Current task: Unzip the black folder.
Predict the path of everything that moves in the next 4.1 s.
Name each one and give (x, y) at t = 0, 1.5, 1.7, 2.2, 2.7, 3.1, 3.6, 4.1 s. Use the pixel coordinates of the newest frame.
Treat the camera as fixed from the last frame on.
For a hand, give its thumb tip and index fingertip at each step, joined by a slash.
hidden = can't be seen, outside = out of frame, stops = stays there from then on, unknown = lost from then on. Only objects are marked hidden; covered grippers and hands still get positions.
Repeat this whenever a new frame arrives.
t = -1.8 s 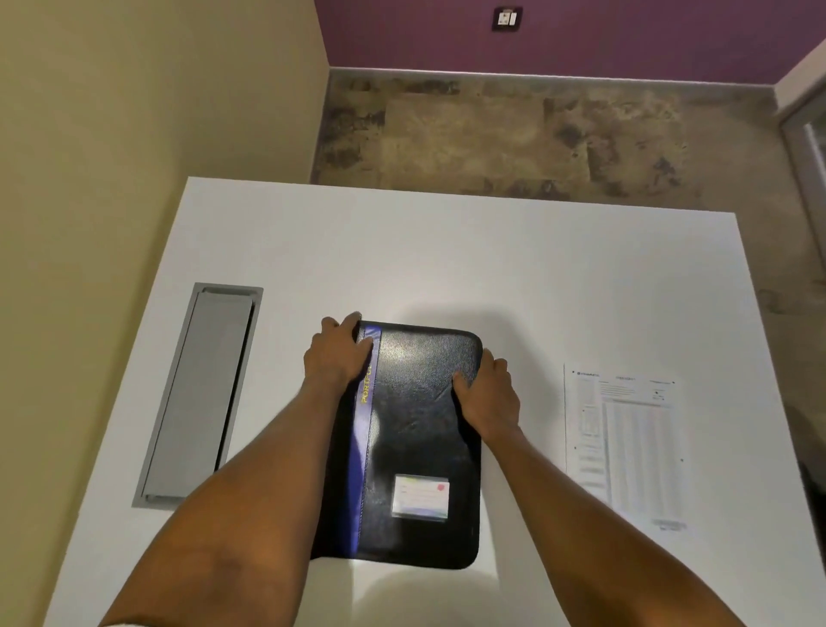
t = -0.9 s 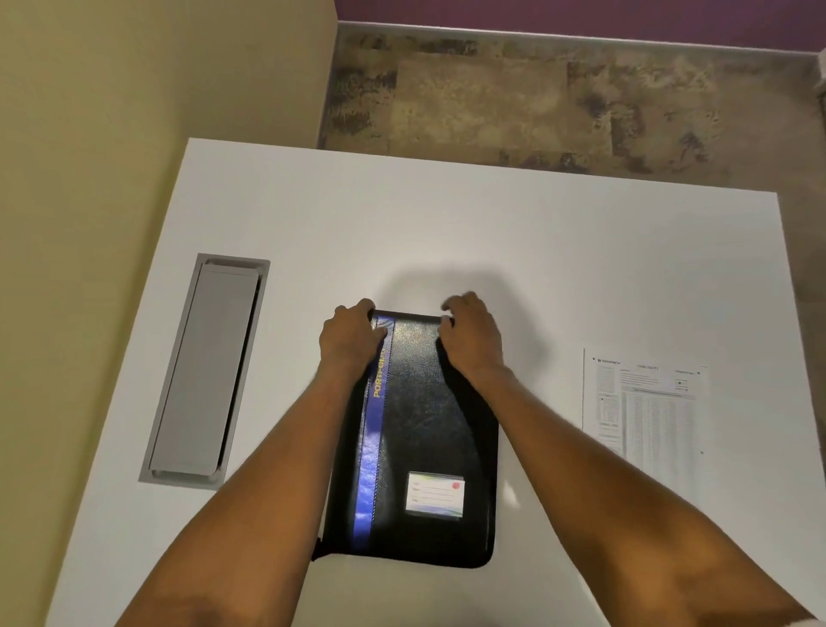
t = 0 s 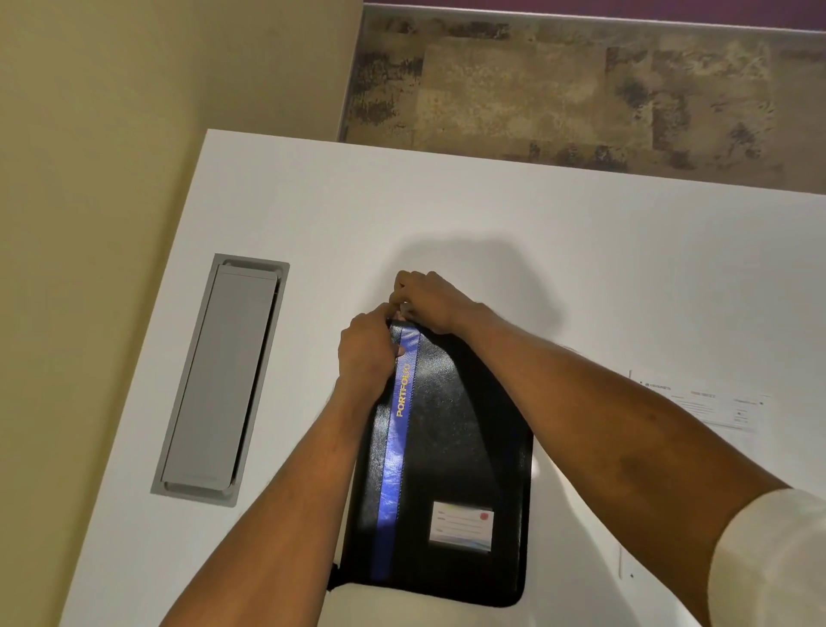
black zippered portfolio folder: (439, 459) (453, 472) (455, 469) (455, 471) (456, 478) (448, 464) (450, 445) (456, 439)
left hand: (401, 339)/(396, 317) (426, 324)/(431, 315) (499, 327)/(497, 326) (509, 349)/(503, 351) (519, 356)/(512, 360) (499, 336)/(495, 343) (495, 319)/(488, 323) (498, 316)/(493, 315)
right hand: (408, 309)/(403, 314) (534, 346)/(528, 348) (531, 342)/(527, 343) (541, 349)/(534, 353) (549, 360)/(543, 364) (565, 393)/(561, 392) (558, 486)/(558, 478) (558, 579)/(560, 581)

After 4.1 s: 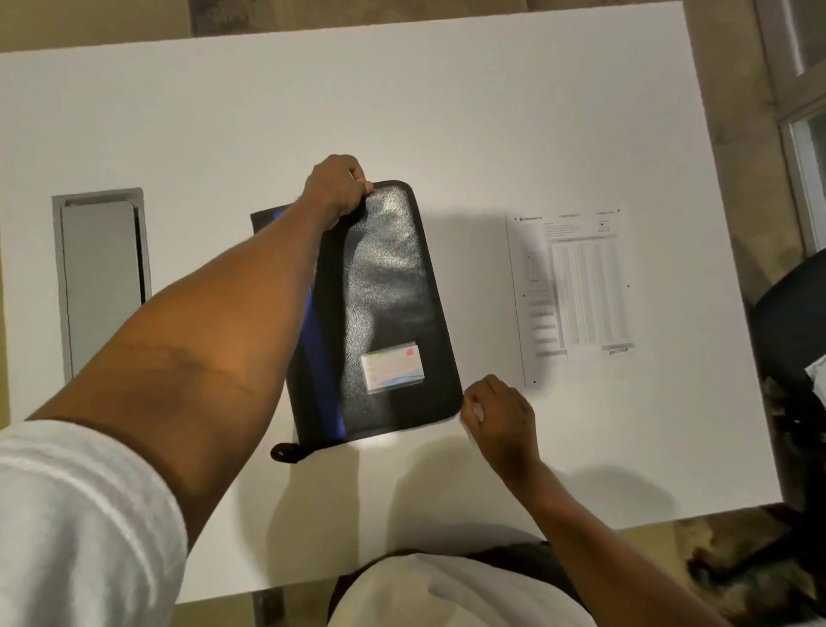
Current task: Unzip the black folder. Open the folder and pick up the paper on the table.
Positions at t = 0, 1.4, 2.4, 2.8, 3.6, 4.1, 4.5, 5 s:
black zippered portfolio folder: (359, 314) (360, 312) (359, 317) (367, 322) (297, 349) (263, 346) (282, 342) (279, 345)
left hand: (368, 186)/(365, 187) (379, 190)/(365, 181) (290, 327)/(272, 323) (302, 338)/(293, 339) (201, 311)/(167, 253) (68, 376)/(38, 357) (151, 399)/(125, 379) (167, 403)/(126, 381)
right hand: (471, 401)/(473, 401) (298, 469)/(303, 465) (423, 340)/(432, 333) (436, 340)/(442, 340) (292, 384)/(281, 343) (422, 411)/(421, 380) (417, 408)/(427, 362) (431, 402)/(428, 363)

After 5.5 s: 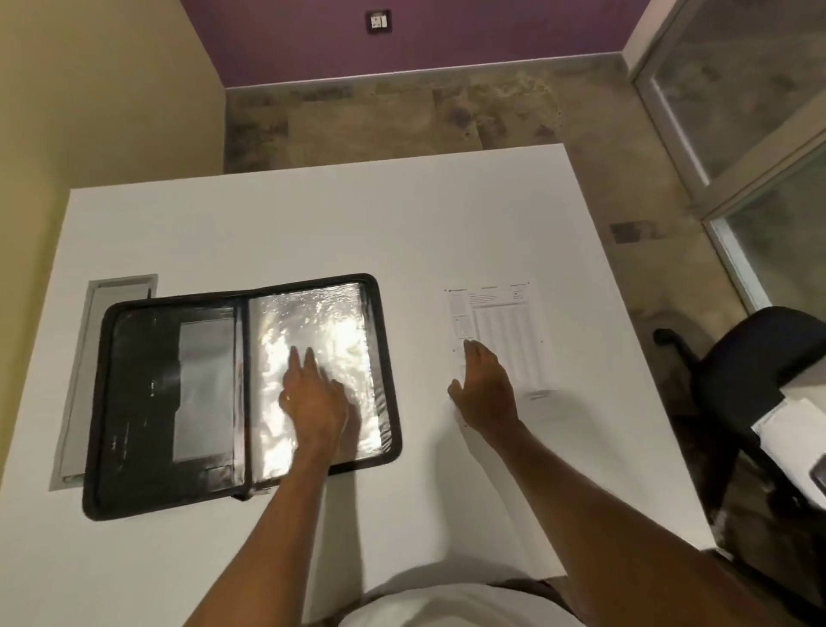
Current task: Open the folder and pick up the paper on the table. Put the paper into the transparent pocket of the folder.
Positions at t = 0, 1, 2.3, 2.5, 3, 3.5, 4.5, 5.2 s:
white printed paper sheets: (498, 349) (497, 342) (507, 320) (512, 297) (521, 309) (518, 308) (372, 331) (359, 295)
left hand: (331, 376)/(310, 353) (478, 351)/(449, 344) (471, 318)/(465, 303) (492, 301)/(487, 284) (493, 310)/(491, 292) (493, 311)/(486, 297) (346, 340)/(343, 324) (262, 302)/(264, 296)
right hand: (463, 389)/(471, 355) (541, 351)/(558, 332) (549, 312)/(537, 299) (551, 301)/(542, 290) (540, 317)/(550, 303) (539, 316)/(551, 305) (397, 325)/(393, 308) (375, 288)/(376, 286)

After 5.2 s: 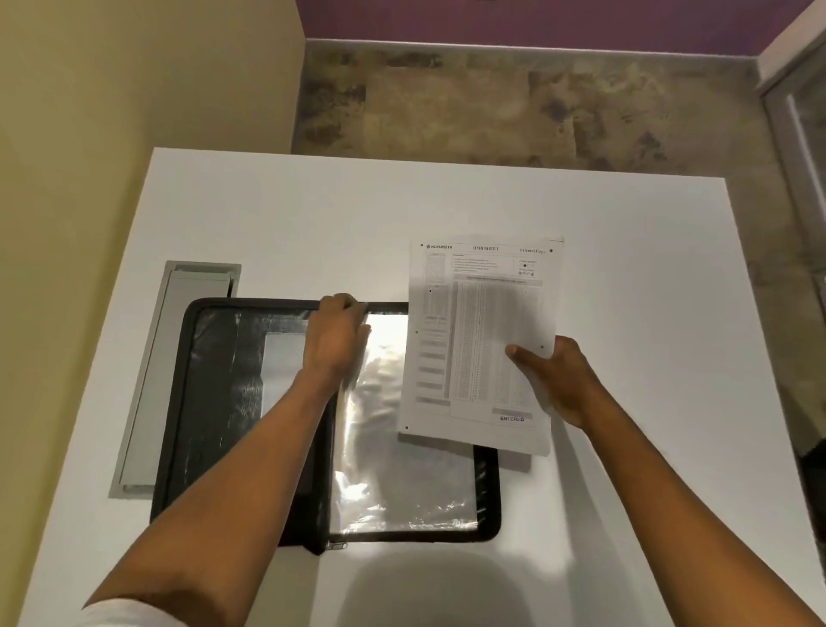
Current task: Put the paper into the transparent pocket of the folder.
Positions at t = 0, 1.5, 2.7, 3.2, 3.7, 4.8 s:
white printed paper sheets: (480, 344) (397, 228) (384, 230) (377, 236) (384, 244) (402, 289)
left hand: (360, 326)/(361, 318) (367, 330)/(368, 330) (430, 325)/(427, 324) (446, 321)/(450, 328) (455, 330)/(455, 330) (463, 312)/(465, 315)
right hand: (509, 346)/(507, 340) (430, 235)/(430, 228) (405, 234)/(407, 228) (398, 238)/(400, 230) (402, 245)/(405, 237) (423, 267)/(431, 271)

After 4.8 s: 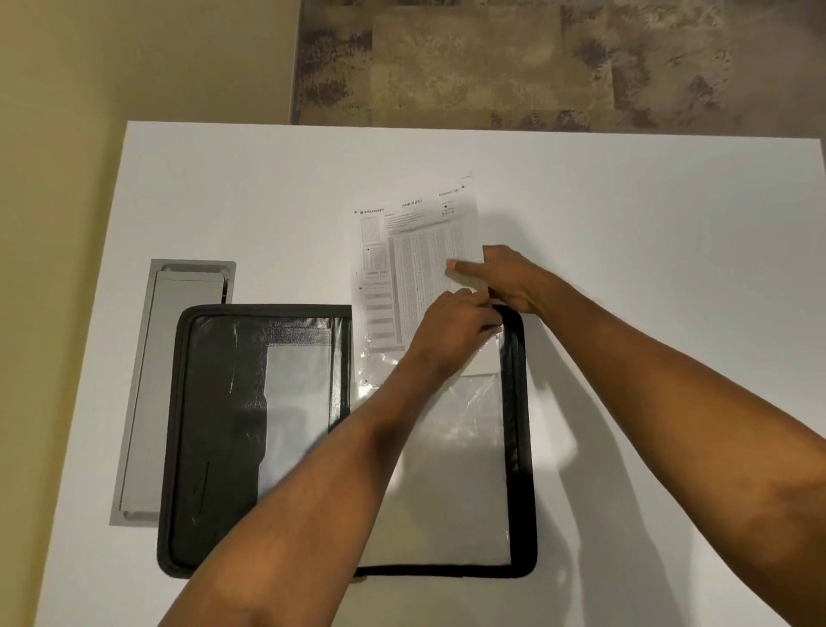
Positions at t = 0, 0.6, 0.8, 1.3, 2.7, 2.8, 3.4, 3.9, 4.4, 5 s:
white printed paper sheets: (422, 290) (428, 317) (425, 321) (428, 373) (431, 445) stops
left hand: (495, 321)/(497, 322) (500, 320)/(500, 321) (496, 318)/(497, 320) (500, 319)/(501, 322) (445, 336)/(447, 320) (430, 333)/(432, 317) (380, 322)/(383, 313) (374, 367)/(376, 341) (253, 408)/(218, 375) (190, 428)/(166, 433)
right hand: (447, 265)/(456, 269) (474, 259)/(473, 256) (476, 252)/(473, 238) (467, 275)/(452, 277) (485, 338)/(478, 327) (484, 332)/(479, 330) (487, 329)/(484, 328) (512, 387)/(513, 372) (487, 497)/(518, 447) (470, 538)/(489, 483)

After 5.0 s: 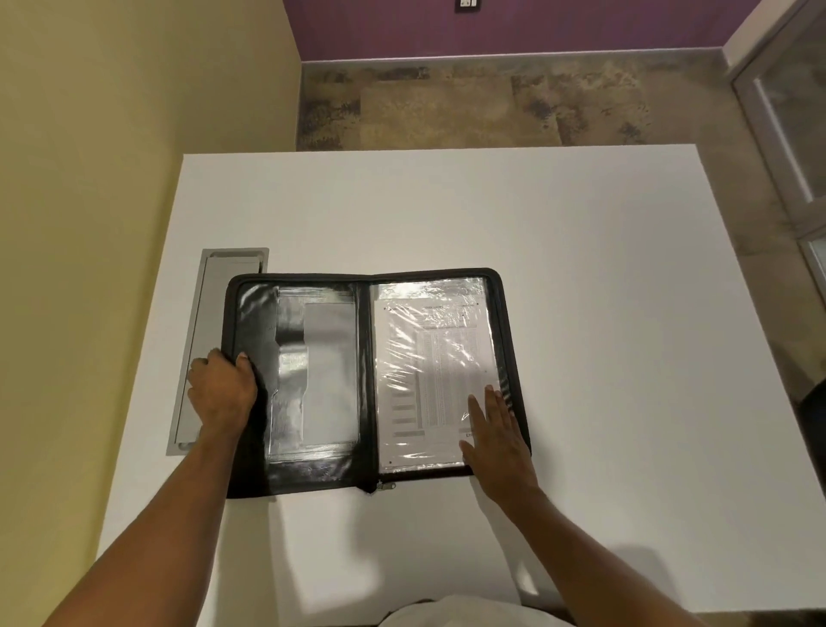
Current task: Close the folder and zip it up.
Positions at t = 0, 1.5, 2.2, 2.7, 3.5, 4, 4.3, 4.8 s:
black zippered portfolio folder: (368, 380) (516, 396) (500, 391) (507, 388) (506, 388) (505, 391) (504, 388) (499, 387)
left hand: (241, 358)/(220, 366) (509, 377)/(517, 342) (551, 450)/(557, 407) (456, 510)/(459, 490) (441, 523)/(442, 536) (439, 523)/(439, 535) (493, 525)/(501, 480) (518, 500)/(543, 463)
right hand: (464, 436)/(476, 391) (536, 401)/(541, 357) (580, 425)/(583, 401) (506, 504)/(507, 506) (464, 518)/(467, 525) (506, 522)/(513, 529) (529, 517)/(532, 515) (541, 513)/(551, 505)

